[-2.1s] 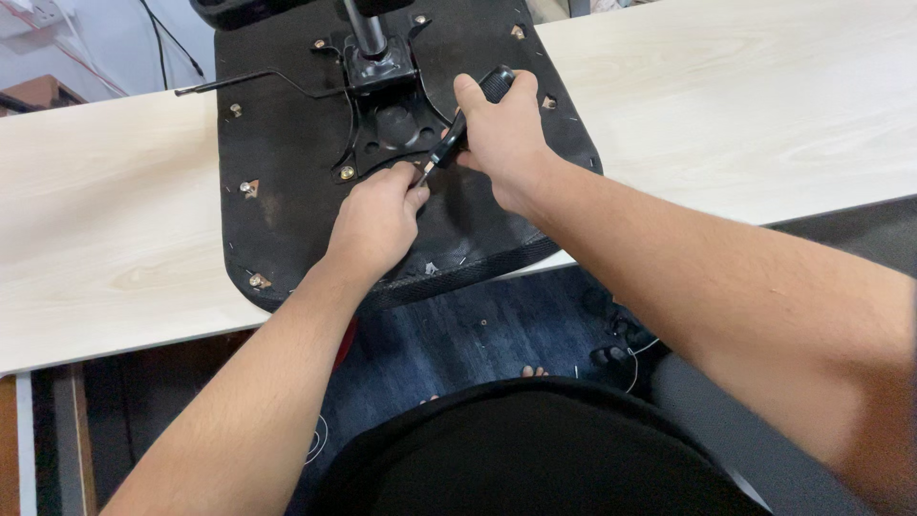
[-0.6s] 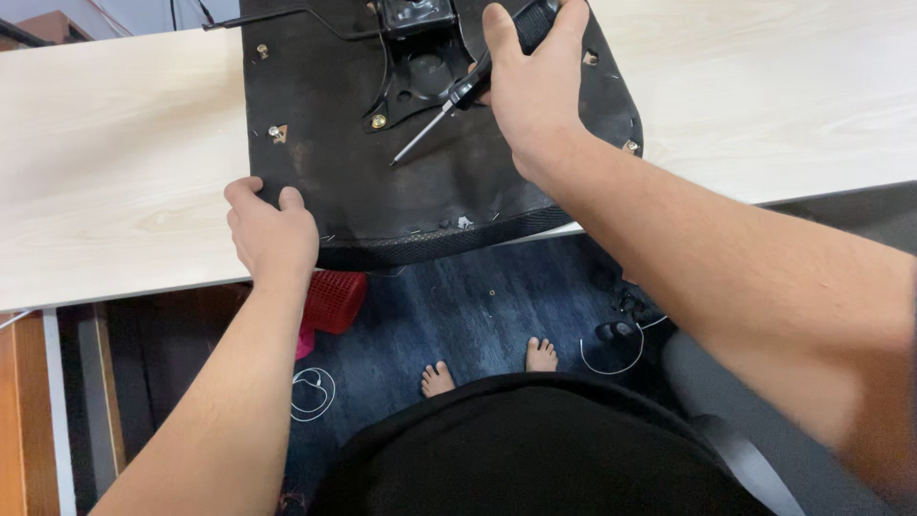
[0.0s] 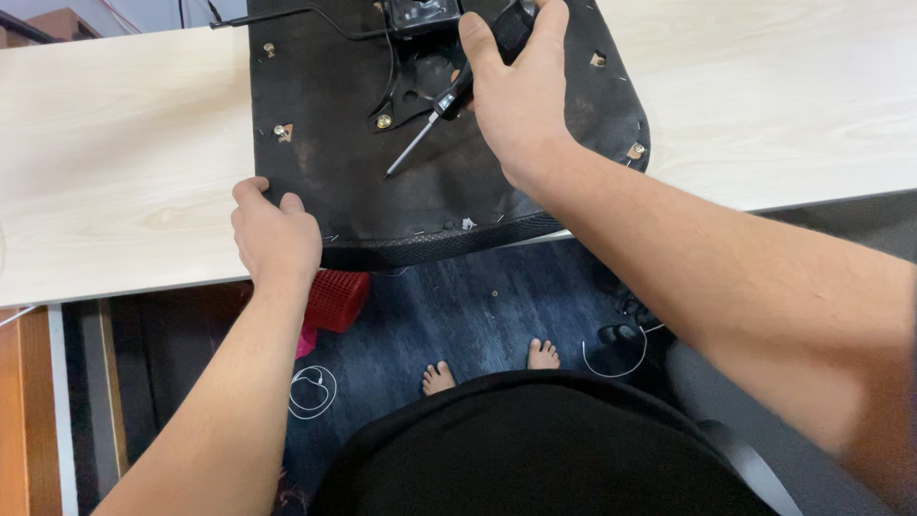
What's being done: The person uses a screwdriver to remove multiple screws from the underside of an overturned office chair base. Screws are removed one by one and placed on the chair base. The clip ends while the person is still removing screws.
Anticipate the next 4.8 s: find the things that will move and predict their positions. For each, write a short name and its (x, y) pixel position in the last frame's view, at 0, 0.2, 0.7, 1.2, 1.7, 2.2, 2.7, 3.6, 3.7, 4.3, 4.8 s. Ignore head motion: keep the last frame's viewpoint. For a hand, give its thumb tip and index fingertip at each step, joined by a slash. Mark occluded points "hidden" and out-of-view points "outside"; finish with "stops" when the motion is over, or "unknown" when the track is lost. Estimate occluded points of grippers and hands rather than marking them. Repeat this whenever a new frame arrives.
black-handled screwdriver: (461, 90) (463, 80) (419, 86) (344, 126) (395, 80) (443, 54) (426, 59) stops
left hand: (291, 201)/(260, 189) (309, 192)/(277, 164) (364, 172)/(359, 162) (323, 198)/(317, 195) (326, 187)/(320, 161) (381, 150)/(378, 113) (373, 147)/(381, 115) (381, 155)/(374, 103) (383, 153)/(379, 105) (388, 162)/(374, 104) (388, 162)/(374, 103)
right hand: (465, 21)/(504, 7) (470, 9)/outside (423, 34)/outside (309, 83)/(349, 31) (396, 20)/outside outside (423, 5)/outside (429, 51)/(435, 4) (421, 50)/(430, 9) (404, 50)/(409, 20) (420, 57)/(415, 19)

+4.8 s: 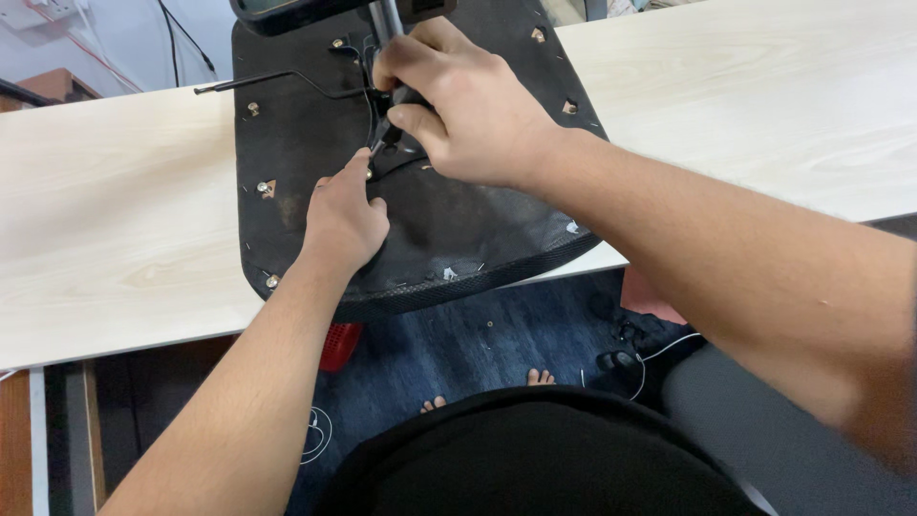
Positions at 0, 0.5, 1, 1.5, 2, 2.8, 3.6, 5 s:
black-handled screwdriver: (397, 119) (399, 113) (390, 104) (383, 104) (367, 98) (363, 110) (325, 120) (355, 89)
left hand: (376, 204)/(361, 149) (374, 204)/(360, 151) (360, 201)/(363, 155) (362, 203)/(362, 162) (363, 203)/(364, 160) (369, 196)/(363, 158) (365, 151)/(355, 154) (368, 166)/(365, 164)
right hand: (397, 114)/(390, 81) (408, 109)/(392, 68) (387, 88)/(374, 41) (383, 85)/(366, 2) (345, 60)/(353, 16) (343, 89)/(337, 36) (317, 129)/(300, 96) (321, 106)/(348, 58)

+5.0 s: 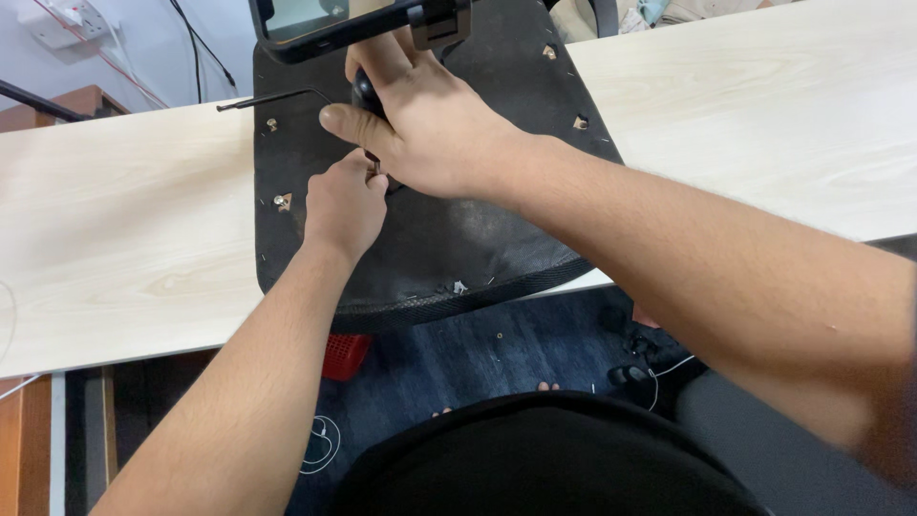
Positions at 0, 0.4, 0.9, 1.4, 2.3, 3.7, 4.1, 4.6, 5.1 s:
black-handled screwdriver: (370, 103) (379, 123) (408, 131) (409, 133) (387, 137) (376, 148) (386, 144) (382, 136) (388, 128)
left hand: (381, 176)/(378, 174) (374, 184)/(380, 174) (370, 194)/(377, 169) (362, 193)/(381, 166) (364, 191)/(380, 174) (365, 190)/(377, 173) (373, 182)/(378, 162) (395, 153)/(388, 147) (393, 157)/(399, 129)
right hand: (338, 119)/(364, 74) (375, 127)/(359, 78) (422, 124)/(417, 85) (408, 104)/(427, 50) (388, 120)/(368, 64) (393, 141)/(360, 106) (384, 121)/(377, 94) (375, 124)/(393, 65) (372, 142)/(377, 91)

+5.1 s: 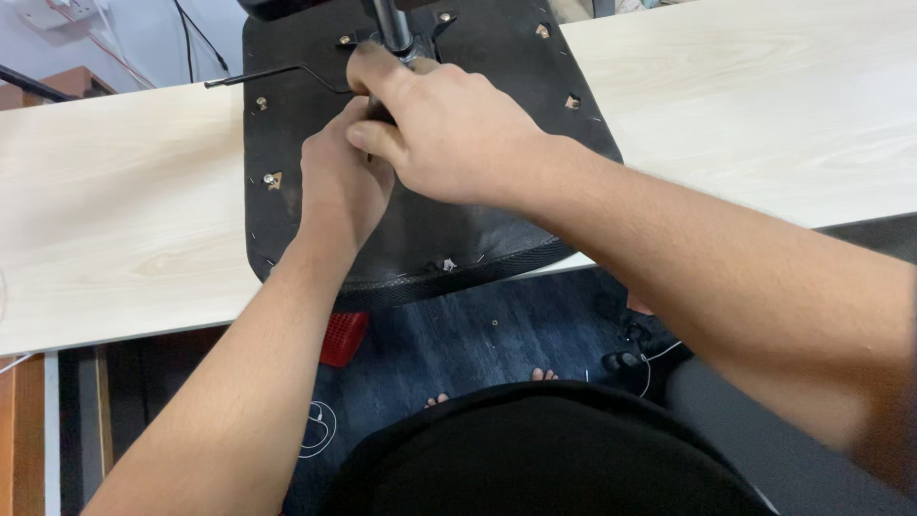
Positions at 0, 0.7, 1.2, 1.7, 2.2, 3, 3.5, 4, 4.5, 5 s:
black-handled screwdriver: (377, 115) (385, 122) (392, 106) (395, 106) (388, 104) (371, 101) (329, 83) (323, 83) (344, 96) (361, 87)
left hand: (383, 145)/(388, 115) (402, 134)/(389, 117) (407, 133)/(391, 115) (344, 193)/(342, 151) (351, 191)/(355, 146) (356, 191)/(363, 155) (361, 190)/(365, 154) (371, 194)/(362, 149) (369, 154)/(358, 124) (374, 120)/(361, 95)
right hand: (359, 129)/(364, 75) (397, 95)/(422, 72) (374, 93)/(390, 35) (419, 102)/(395, 65) (396, 86)/(385, 42) (382, 83)/(331, 18) (343, 101)/(308, 49) (315, 97)/(281, 17) (335, 59)/(297, 22) (365, 46)/(353, 8)

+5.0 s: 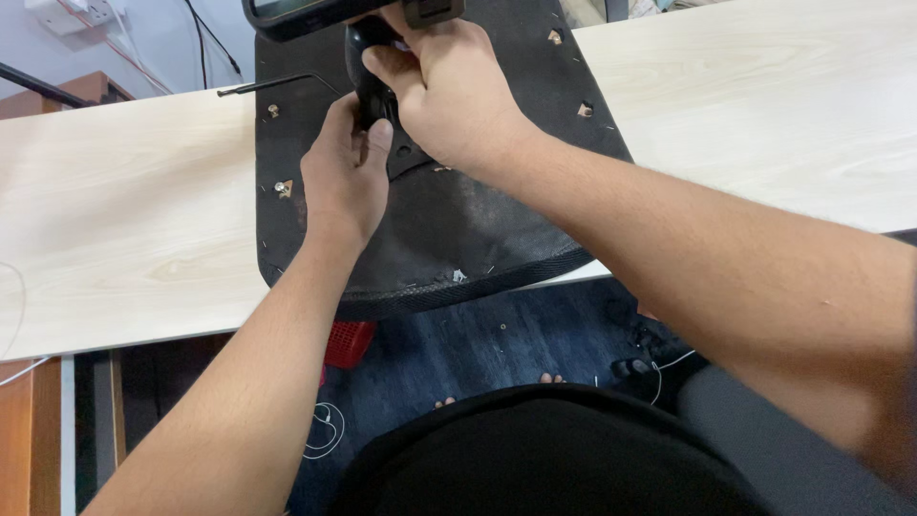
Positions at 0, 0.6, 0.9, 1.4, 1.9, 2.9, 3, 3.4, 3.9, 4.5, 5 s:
black-handled screwdriver: (371, 93) (379, 96) (382, 106) (389, 116) (385, 120) (386, 130) (384, 129) (400, 125) (432, 105) (399, 105) (382, 106)
left hand: (384, 125)/(371, 101) (394, 120)/(372, 97) (399, 134)/(373, 102) (400, 137)/(383, 113) (402, 141)/(384, 113) (400, 152)/(390, 119) (398, 155)/(389, 128) (393, 178)/(379, 146) (360, 198)/(361, 165) (353, 197)/(370, 169) (360, 198)/(371, 167)
right hand: (375, 53)/(363, 17) (399, 63)/(387, 37) (382, 68)/(361, 37) (383, 98)/(372, 62) (381, 114)/(366, 78) (373, 113)/(385, 93) (383, 131)/(376, 115) (411, 106)/(404, 61) (456, 59)/(465, 17) (398, 82)/(398, 37) (379, 85)/(359, 17)

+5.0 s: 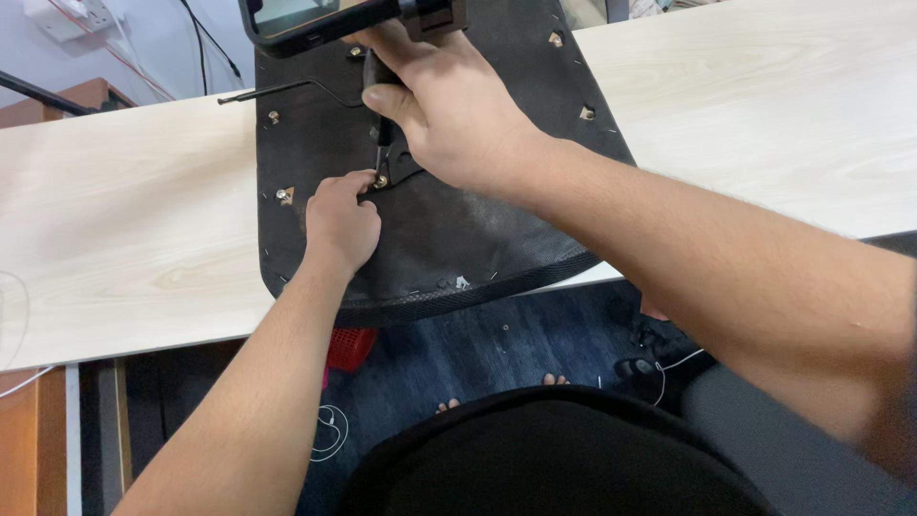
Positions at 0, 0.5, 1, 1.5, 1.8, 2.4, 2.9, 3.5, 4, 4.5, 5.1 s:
black-handled screwdriver: (383, 115) (362, 115) (353, 119) (349, 112) (357, 120) (361, 121) (363, 122) (373, 121) (389, 122) (399, 119) (409, 127)
left hand: (361, 204)/(372, 173) (375, 193)/(373, 163) (378, 156)/(370, 167) (382, 155)/(363, 157) (387, 147)/(365, 144) (396, 145)/(358, 149) (398, 151)/(355, 154) (397, 147)/(376, 129) (400, 155)/(383, 141) (407, 151)/(396, 136) (420, 160)/(405, 141)
right hand: (380, 94)/(359, 27) (335, 118)/(348, 59) (330, 125)/(330, 77) (316, 109)/(331, 72) (346, 76)/(367, 55) (333, 86)/(373, 85) (336, 94)/(355, 81) (351, 110)/(338, 67) (361, 136)/(355, 86) (382, 129)/(380, 67) outside/(414, 3)

